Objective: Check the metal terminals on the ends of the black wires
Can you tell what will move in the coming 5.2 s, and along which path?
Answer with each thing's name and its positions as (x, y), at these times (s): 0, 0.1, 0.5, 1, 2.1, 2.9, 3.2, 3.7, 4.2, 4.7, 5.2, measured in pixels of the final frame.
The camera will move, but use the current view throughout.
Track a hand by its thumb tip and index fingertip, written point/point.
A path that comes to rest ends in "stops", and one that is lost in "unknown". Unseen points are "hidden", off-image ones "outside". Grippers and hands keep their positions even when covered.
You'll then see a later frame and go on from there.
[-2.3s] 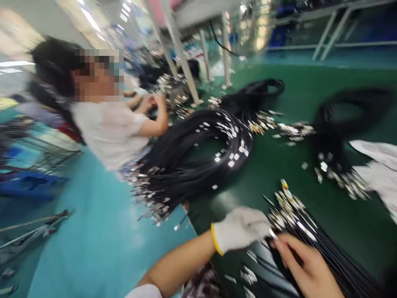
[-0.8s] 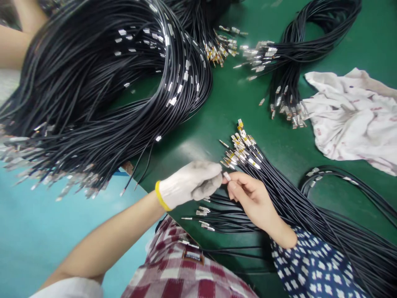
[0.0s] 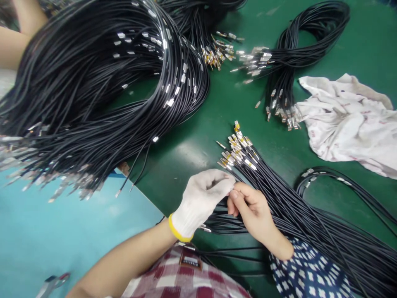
black wire with metal terminal: (232, 190) (232, 189) (228, 188) (225, 187) (219, 190) (227, 193) (219, 185) (218, 183) (218, 183) (218, 183) (223, 178)
left hand: (230, 181)/(232, 183) (230, 181)/(232, 184) (226, 177)/(228, 179) (223, 176)/(222, 184) (218, 176)/(218, 182) (207, 178)/(211, 187) (209, 175)/(214, 184) (214, 174)/(213, 187) (216, 174)/(213, 186) (215, 173)/(213, 187) (219, 177)/(224, 176)
right hand: (231, 190)/(231, 209) (231, 189)/(232, 210) (231, 191)/(227, 205) (224, 188)/(221, 199) (219, 195)/(214, 199) (237, 195)/(235, 198) (224, 188)/(220, 188) (217, 184)/(217, 195) (219, 183)/(218, 195) (219, 184)/(217, 194) (226, 182)/(220, 191)

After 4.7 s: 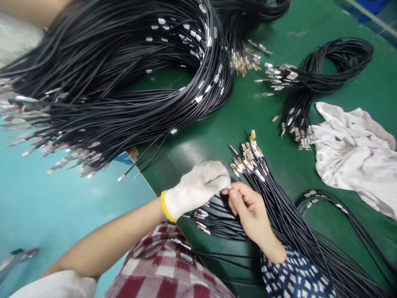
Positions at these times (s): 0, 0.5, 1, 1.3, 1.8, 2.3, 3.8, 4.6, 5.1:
black wire with metal terminal: (230, 188) (235, 184) (239, 192) (239, 191) (235, 190) (234, 187) (233, 191) hidden hidden
left hand: (228, 178)/(224, 191) (230, 182)/(234, 181) (235, 189)/(237, 191) (236, 189)/(235, 195) (230, 180)/(233, 183) (232, 180)/(234, 186) (232, 185)/(233, 189) (219, 179)/(224, 179) (215, 192)/(214, 195)
right hand: (231, 189)/(226, 198) (238, 189)/(230, 196) (236, 192)/(231, 202) (236, 192)/(232, 205) (235, 193)/(229, 202) (234, 191)/(228, 199) (233, 193)/(229, 202) (223, 205)/(217, 194) (243, 194)/(240, 198)

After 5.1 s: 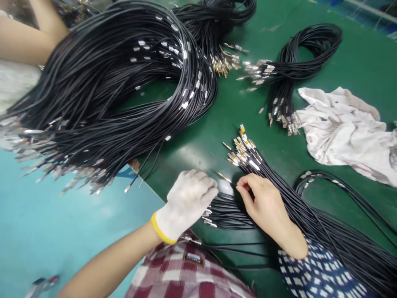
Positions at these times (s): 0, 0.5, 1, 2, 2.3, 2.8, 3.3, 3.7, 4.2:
black wire with metal terminal: (233, 184) (224, 182) (222, 179) (223, 181) (224, 182) (224, 183) stops
left hand: (215, 187)/(214, 191) (217, 177)/(218, 183) (218, 174)/(214, 182) (219, 172)/(214, 185) (221, 173)/(214, 186) (223, 174)/(214, 187) (223, 175)/(214, 188) stops
right hand: (240, 184)/(238, 189) (227, 183)/(224, 187) (223, 180)/(222, 188) (225, 183)/(222, 195) (225, 182)/(224, 195) (222, 183)/(224, 198) (221, 184)/(222, 197) stops

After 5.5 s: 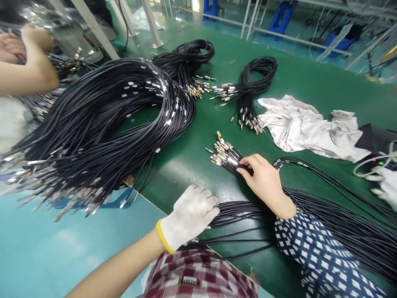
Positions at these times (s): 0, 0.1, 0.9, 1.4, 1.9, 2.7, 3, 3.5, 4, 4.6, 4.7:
black wire with metal terminal: (241, 166) (241, 164) (216, 182) (208, 180) (208, 181) (207, 182) (207, 179) (207, 182) (209, 182) (208, 179) (206, 181)
left hand: (215, 209)/(211, 211) (214, 208)/(211, 209) (203, 175)/(204, 184) (201, 176)/(203, 185) (203, 176)/(203, 185) (203, 177)/(204, 187) (203, 175)/(203, 186) (211, 176)/(197, 186) (211, 178)/(197, 186) (212, 162)/(209, 172) (213, 151)/(216, 162)
right hand: (240, 167)/(242, 163) (240, 168)/(242, 163) (221, 183)/(221, 184) (209, 181)/(210, 191) (208, 182)/(212, 193) (207, 181)/(210, 193) (206, 180)/(206, 190) (209, 183)/(209, 192) (208, 182)/(211, 194) (208, 182)/(207, 191) (207, 183)/(207, 193)

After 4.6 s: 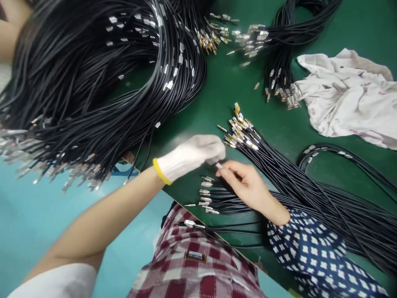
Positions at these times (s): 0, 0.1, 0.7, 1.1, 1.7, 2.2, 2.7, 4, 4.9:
black wire with metal terminal: (220, 166) (218, 168) (215, 169) (214, 169) (231, 156) (234, 156) (233, 155) (241, 158) (241, 156)
left hand: (229, 147)/(223, 159) (233, 132)/(234, 147) (226, 112)/(248, 142) (233, 115)/(249, 140) (231, 128)/(235, 142) (241, 147)/(235, 154) (238, 149)/(232, 154) (238, 155)/(240, 157) (241, 161)/(240, 152)
right hand: (220, 170)/(218, 180) (218, 171)/(218, 182) (215, 171)/(217, 183) (214, 170)/(216, 182) (231, 160)/(224, 166) (234, 158)/(231, 172) (233, 158)/(233, 171) (239, 157)/(238, 174) (245, 156)/(245, 179)

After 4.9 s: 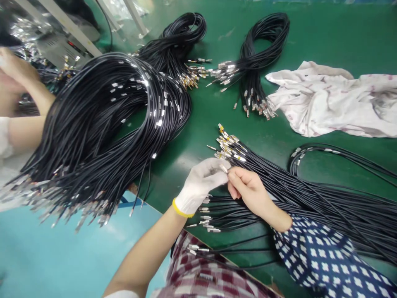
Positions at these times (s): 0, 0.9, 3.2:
left hand: (228, 176)/(227, 167) (224, 167)/(228, 172) (205, 155)/(214, 152)
right hand: (227, 171)/(234, 192) (224, 173)/(223, 183) (224, 170)/(226, 175)

